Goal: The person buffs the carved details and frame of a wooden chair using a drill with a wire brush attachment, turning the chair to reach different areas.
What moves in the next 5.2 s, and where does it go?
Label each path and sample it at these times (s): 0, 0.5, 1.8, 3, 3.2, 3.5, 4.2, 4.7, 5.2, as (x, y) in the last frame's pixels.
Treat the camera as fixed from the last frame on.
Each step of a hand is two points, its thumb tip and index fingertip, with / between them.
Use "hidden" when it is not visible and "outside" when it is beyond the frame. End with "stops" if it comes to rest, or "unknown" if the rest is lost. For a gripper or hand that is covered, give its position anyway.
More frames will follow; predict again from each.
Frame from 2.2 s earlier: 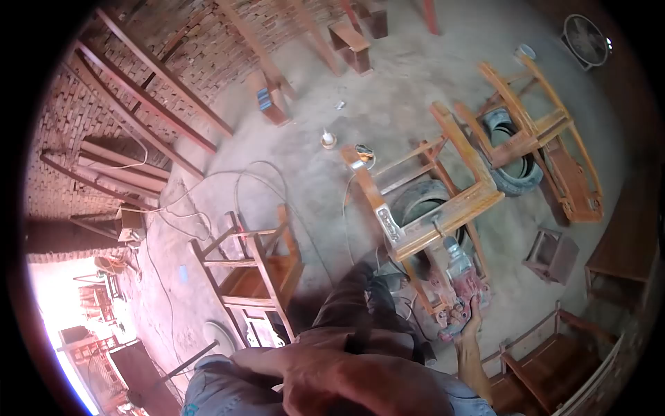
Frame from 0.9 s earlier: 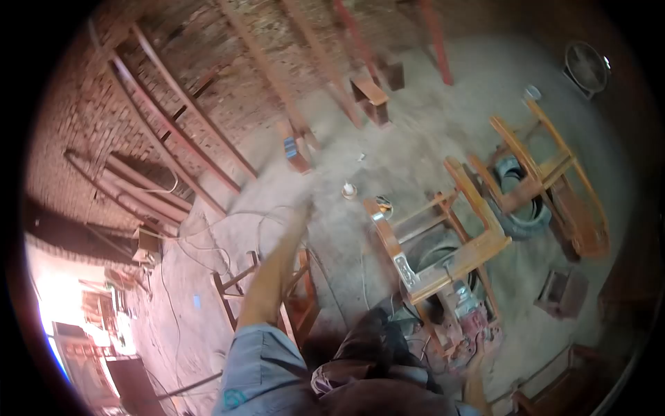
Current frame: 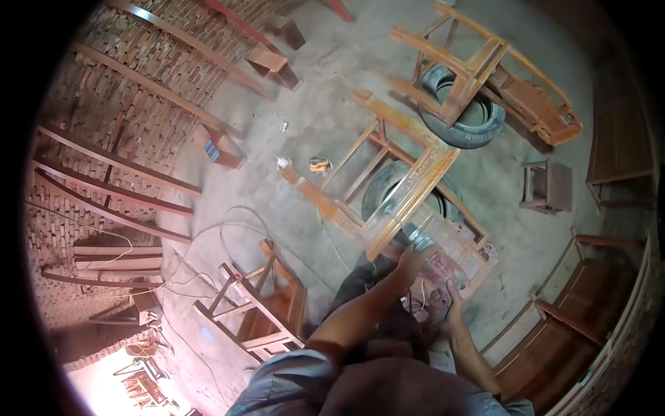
red electric drill with wire brush: (436, 264) (422, 283) (452, 237) (443, 249) (451, 242) (447, 238) (458, 232) (470, 211) (467, 217)
left hand: (431, 269)/(432, 242) (413, 292)/(418, 268) (449, 221)/(450, 221) (440, 235)/(438, 234) (445, 228)/(446, 225) (446, 241)/(446, 227) (449, 230)/(449, 223) (463, 222)/(472, 205) (462, 213)/(469, 218)
right hand: (450, 281)/(437, 290) (440, 291)/(426, 304) (468, 254)/(454, 266) (456, 272)/(442, 276) (472, 264)/(447, 259) (466, 263)/(457, 274) (476, 252)/(467, 265) (485, 230)/(466, 233) (482, 236)/(470, 246)

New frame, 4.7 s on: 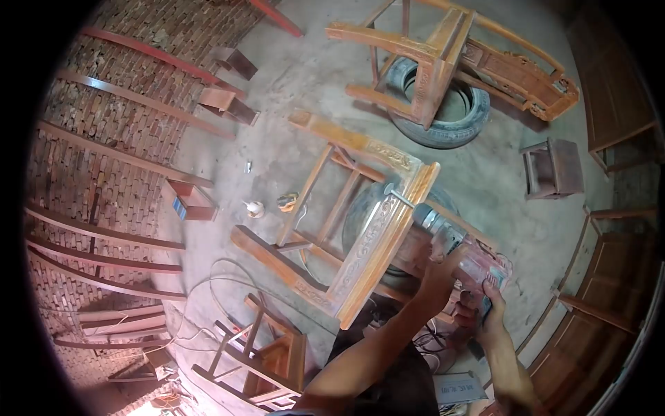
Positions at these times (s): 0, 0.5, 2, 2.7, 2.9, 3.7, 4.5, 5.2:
red electric drill with wire brush: (465, 255) (462, 265) (464, 269) (468, 258) (472, 241) (471, 227) (450, 227) (427, 216)
left hand: (456, 274)/(466, 245) (454, 260)/(465, 263) (454, 267)/(467, 276) (459, 272)/(465, 252) (466, 253)/(472, 235) (464, 244)/(472, 220) (444, 243)/(453, 227) (423, 229)/(426, 207)
right hand: (489, 278)/(464, 284) (485, 290)/(469, 305) (490, 295)/(472, 309) (491, 281)/(470, 298) (496, 266)/(474, 279) (493, 253)/(475, 264) (470, 259)/(446, 270) (448, 250)/(423, 260)

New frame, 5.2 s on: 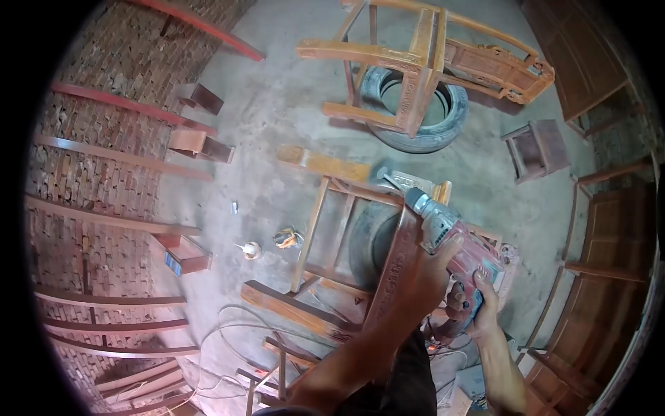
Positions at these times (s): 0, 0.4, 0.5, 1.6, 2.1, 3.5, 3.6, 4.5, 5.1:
red electric drill with wire brush: (458, 244) (457, 245) (453, 241) (442, 243) (341, 190) (338, 200) (332, 195) (332, 236) (291, 334)
left hand: (462, 262)/(459, 238) (453, 259)/(457, 243) (452, 247)/(456, 234) (443, 244)/(447, 245) (330, 177)/(353, 195) (333, 187)/(339, 195) (329, 182)/(337, 191) (329, 226)/(338, 231) (282, 336)/(302, 337)
right hand: (482, 271)/(459, 285) (480, 273)/(458, 285) (477, 267)/(455, 282) (470, 273)/(448, 292) (365, 200)/(351, 218) (366, 212)/(353, 227) (360, 207)/(347, 222) (365, 249)/(349, 273) (323, 344)/(315, 358)

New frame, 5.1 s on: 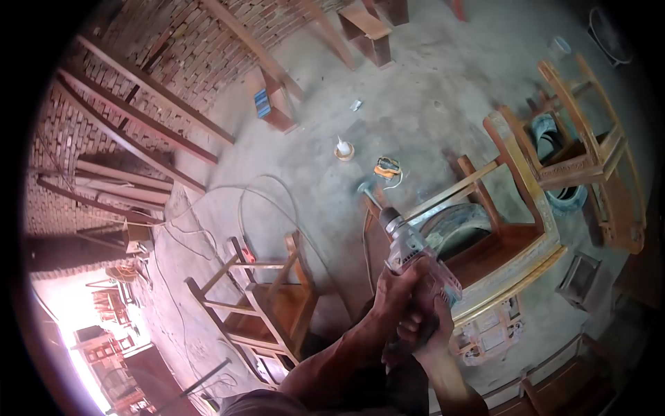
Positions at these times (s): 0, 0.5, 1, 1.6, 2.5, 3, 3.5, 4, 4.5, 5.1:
red electric drill with wire brush: (421, 266) (417, 272) (418, 269) (417, 280) (416, 270) (425, 282) (451, 369) (441, 378) (437, 379) (439, 389)
left hand: (424, 263)/(428, 275) (419, 261)/(418, 267) (420, 263)/(421, 277) (416, 272)/(419, 279) (415, 260)/(420, 275) (428, 278)/(430, 284) (454, 371)/(457, 369) (446, 370)/(447, 365) (444, 374)/(440, 363) (444, 386)/(444, 383)
right hand: (446, 295)/(416, 302) (439, 299)/(413, 306) (442, 298)/(414, 304) (440, 310)/(411, 321) (440, 298)/(407, 307) (450, 310)/(422, 320) (465, 393)/(441, 397) (452, 395)/(431, 397) (447, 397)/(427, 399) (446, 407)/(426, 408)

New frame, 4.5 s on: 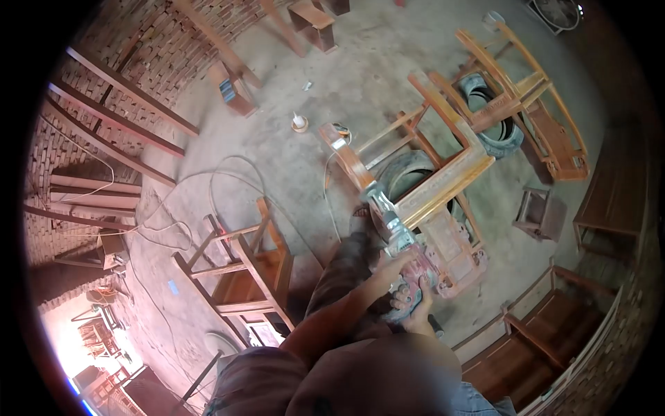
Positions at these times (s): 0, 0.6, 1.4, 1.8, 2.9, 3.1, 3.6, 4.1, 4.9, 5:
red electric drill with wire brush: (409, 261) (414, 272) (422, 285) (420, 285) (416, 276) (415, 273) (410, 262) (403, 281) (337, 261) (337, 259)
left hand: (413, 252)/(408, 251) (417, 266)/(418, 268) (423, 283)/(426, 283) (422, 283)/(424, 286) (418, 272)/(418, 276) (417, 269)/(417, 273) (412, 256)/(413, 262) (410, 280)/(411, 280) (333, 276)/(347, 266) (330, 275)/(348, 264)
right hand: (424, 277)/(407, 282) (427, 289)/(410, 294) (431, 305)/(415, 310) (431, 306)/(413, 310) (428, 296)/(411, 300) (428, 290)/(411, 296) (419, 279)/(403, 284) (397, 308)/(417, 289) (313, 289)/(348, 275) (312, 286)/(349, 273)

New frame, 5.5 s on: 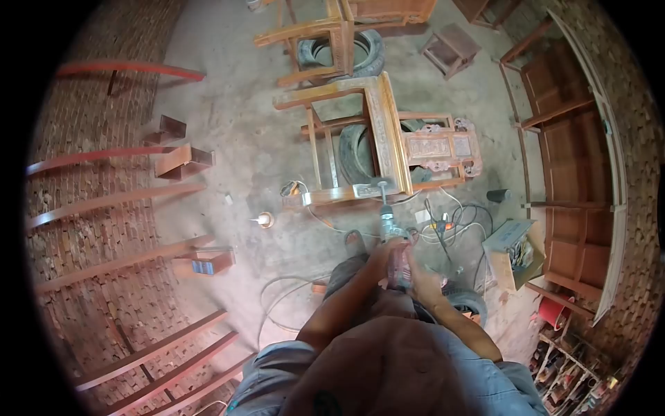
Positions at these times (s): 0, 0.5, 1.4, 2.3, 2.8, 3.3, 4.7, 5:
red electric drill with wire brush: (397, 255) (390, 257) (385, 259) (383, 255) (401, 250) (384, 257) (319, 255) (318, 250)
left hand: (407, 266)/(407, 246) (392, 247)/(397, 244) (390, 251)/(392, 248) (380, 239)/(389, 245) (405, 237)/(410, 240) (385, 241)/(392, 244) (314, 240)/(328, 242) (314, 245)/(325, 243)
right hand: (407, 287)/(411, 250) (396, 289)/(404, 248) (389, 296)/(401, 251) (385, 291)/(400, 247) (412, 285)/(416, 246) (403, 289)/(399, 252) (337, 273)/(328, 251) (334, 275)/(324, 249)

